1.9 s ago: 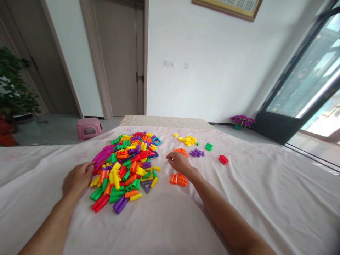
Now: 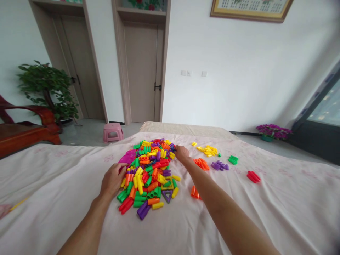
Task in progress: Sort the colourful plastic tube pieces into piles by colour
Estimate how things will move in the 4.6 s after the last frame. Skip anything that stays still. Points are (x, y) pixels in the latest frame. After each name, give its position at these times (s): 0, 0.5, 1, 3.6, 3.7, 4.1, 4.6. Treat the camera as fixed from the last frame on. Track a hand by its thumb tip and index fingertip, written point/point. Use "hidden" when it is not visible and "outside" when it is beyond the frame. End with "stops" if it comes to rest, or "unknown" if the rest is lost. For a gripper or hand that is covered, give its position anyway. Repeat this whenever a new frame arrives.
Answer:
dark blue square frame tile: (180, 157) (177, 152) (171, 181) (73, 214) stops
light blue square frame tile: (173, 148) (177, 150) (168, 175) (88, 197) stops
pink plastic paint palette: (127, 158) (127, 158) (127, 158) (127, 158) (127, 158) (123, 163) (115, 172)
left hand: (125, 167)/(128, 165) (135, 164)/(137, 163) (149, 166)/(149, 167) unknown
right hand: (176, 151)/(175, 151) (178, 157)/(176, 153) (175, 188)/(170, 182) (174, 180)/(172, 169) (174, 180)/(171, 169) (174, 181)/(170, 171) (173, 182)/(167, 173)

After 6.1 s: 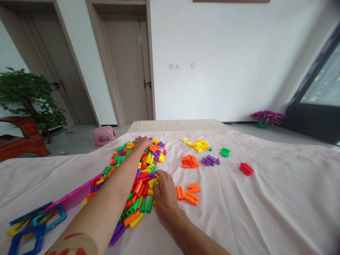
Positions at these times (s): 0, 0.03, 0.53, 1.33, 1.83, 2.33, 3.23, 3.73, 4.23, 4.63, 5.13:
red square frame tile: hidden hidden (143, 138) (64, 194) (66, 186) stops
heap of multicoloured tube pieces: (135, 178) (135, 178) (135, 178) (135, 178) (135, 178) (135, 178) (133, 179) (138, 171) (139, 172) (139, 172) (136, 169)
left hand: (153, 141)/(147, 140) (154, 142)/(147, 140) (142, 142)/(142, 140) (85, 181)/(87, 169) (128, 179)/(133, 157) (109, 175)/(116, 152) (107, 231)/(124, 190) (124, 172)/(125, 159) unknown

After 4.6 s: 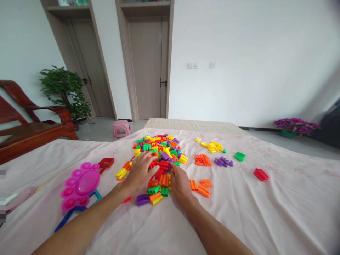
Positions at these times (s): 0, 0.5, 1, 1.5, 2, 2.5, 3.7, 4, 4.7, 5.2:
yellow plastic tube piece: (183, 159) (183, 159) (183, 159) (182, 157) (204, 144) (203, 147) stops
left hand: (156, 167)/(157, 159) (162, 177)/(166, 170) (132, 162)/(135, 159) (126, 159)/(130, 158) stops
right hand: (173, 172)/(169, 163) (176, 173)/(172, 162) (172, 174)/(170, 162) (185, 160)/(181, 154) (206, 147)/(205, 143) (208, 149)/(204, 145) (209, 149)/(205, 145) (204, 148)/(200, 146) (186, 157)/(183, 156) (185, 160)/(181, 157)

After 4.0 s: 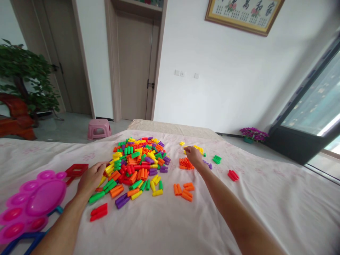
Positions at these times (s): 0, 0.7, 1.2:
right hand: (188, 152)/(184, 149) (171, 160)/(168, 159) (170, 164)/(166, 161)

